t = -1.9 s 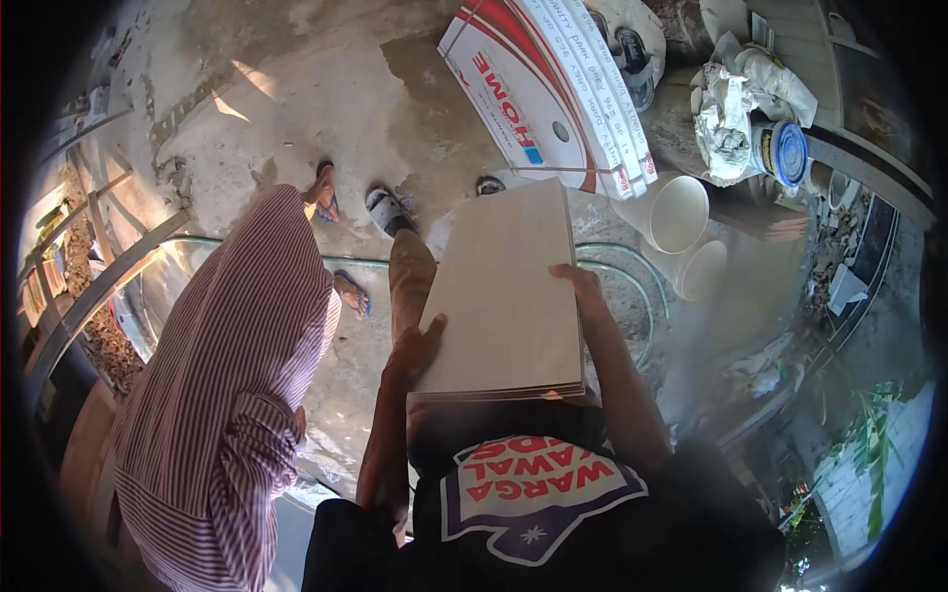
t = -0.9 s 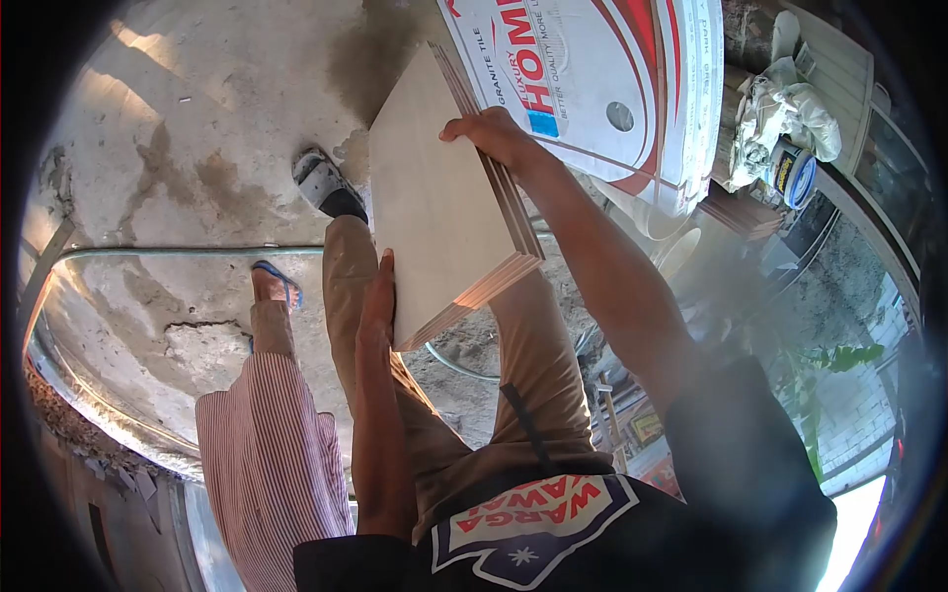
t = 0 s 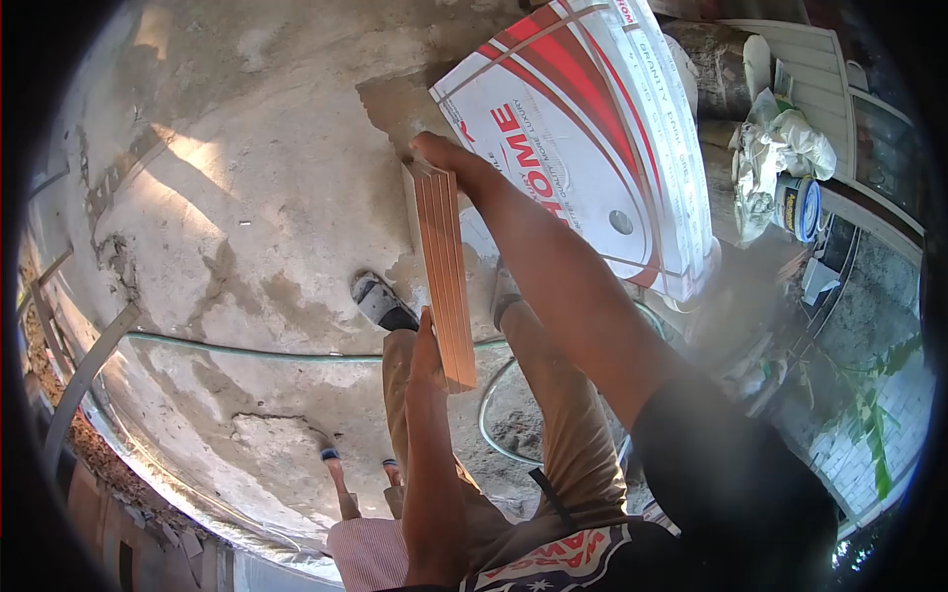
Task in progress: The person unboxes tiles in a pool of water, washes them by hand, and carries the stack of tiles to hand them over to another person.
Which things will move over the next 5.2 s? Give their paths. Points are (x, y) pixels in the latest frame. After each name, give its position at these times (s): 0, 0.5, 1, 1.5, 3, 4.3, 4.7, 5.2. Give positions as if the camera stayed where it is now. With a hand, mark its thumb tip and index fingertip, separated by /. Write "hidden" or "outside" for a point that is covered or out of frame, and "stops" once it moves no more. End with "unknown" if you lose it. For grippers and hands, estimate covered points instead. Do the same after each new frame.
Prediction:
stack of tiles with cream faces and brown backs: (440, 266) (432, 234) (465, 234) (438, 253) (449, 165) (549, 129) (551, 125) (558, 132)
left hand: (433, 309)/(453, 320) (425, 291)/(442, 306) (514, 175)/(482, 175) (516, 182)/(480, 184) (508, 70)/(469, 78) (642, 46)/(603, 37) (638, 46)/(603, 39) (642, 39)/(604, 27)
right hand: (412, 149)/(412, 164) (465, 308)/(492, 250) (521, 297)/(538, 246) (512, 300)/(477, 308) (545, 182)/(518, 211) (664, 202)/(628, 196) (686, 192)/(634, 193) (668, 197)/(629, 196)

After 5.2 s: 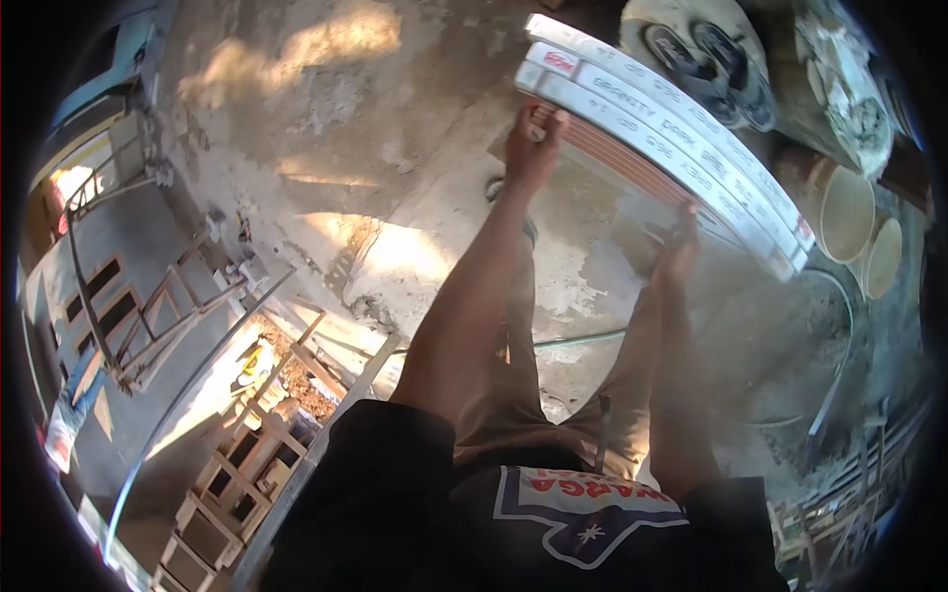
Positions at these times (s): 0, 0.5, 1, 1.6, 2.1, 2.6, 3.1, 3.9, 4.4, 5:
left hand: (564, 113)/(548, 108) (525, 234)/(501, 220) (586, 488)/(596, 477) (566, 485)/(570, 479) (481, 485)/(500, 491) (524, 467)/(530, 459) outside outside outside unknown
right hand: (693, 210)/(680, 205) (660, 247)/(660, 223) (691, 369)/(701, 354) (673, 407)/(690, 396) (658, 468)/(662, 454) (591, 519)/(583, 497) (602, 347)/(610, 344) (585, 389)/(584, 393) (608, 379)/(606, 382) (612, 334)/(612, 339)

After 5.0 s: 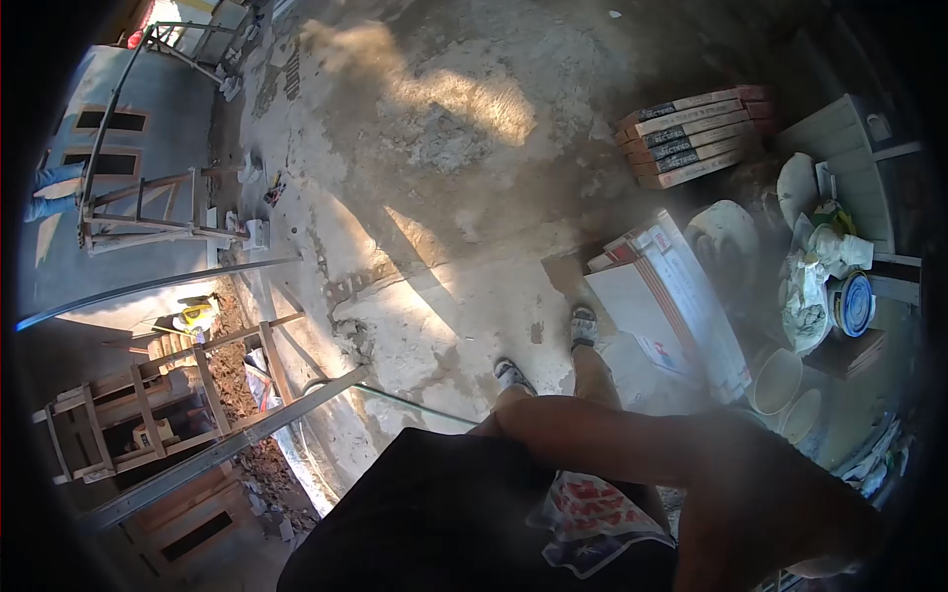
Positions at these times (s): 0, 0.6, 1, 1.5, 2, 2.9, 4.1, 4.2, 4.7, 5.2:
stack of tiles with cream faces and brown backs: (634, 306) (634, 306) (634, 306) (634, 306) (642, 307) (599, 335) (569, 383) (567, 394) (511, 422) (434, 462)
right hand: (622, 407)/(620, 410) (621, 410)/(622, 412) (609, 436)/(611, 430) (657, 387)/(655, 392) (693, 347)/(686, 351) (668, 363)/(655, 362) (599, 344)/(604, 360) (585, 356)/(599, 366) (455, 425)/(478, 411) (365, 499)/(377, 479)

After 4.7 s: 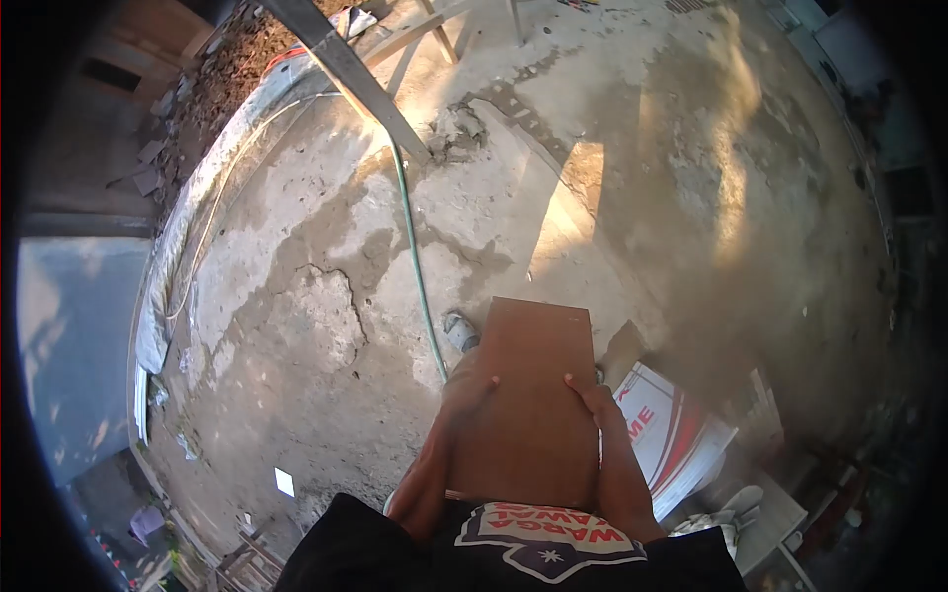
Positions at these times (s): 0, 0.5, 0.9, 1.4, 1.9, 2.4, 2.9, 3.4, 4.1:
stack of tiles with cream faces and brown backs: (530, 397) (399, 335) (320, 275) (269, 224) (213, 207) (188, 170) (177, 143) (166, 112) (187, 75)
left hand: (496, 378)/(488, 366) (329, 350)/(342, 374) (257, 291)/(274, 318) (201, 221)/(213, 245) (160, 206)/(170, 226) (148, 174)/(155, 194) (140, 148)/(147, 162) (135, 114)/(139, 128) (167, 73)/(167, 86)
right hand: (568, 377)/(575, 382) (355, 300)/(394, 296) (267, 232)/(294, 227) (246, 182)/(267, 185) (189, 173)/(208, 171) (165, 142)/(181, 139) (161, 120)/(172, 120) (150, 92)/(163, 91) (181, 52)/(188, 53)

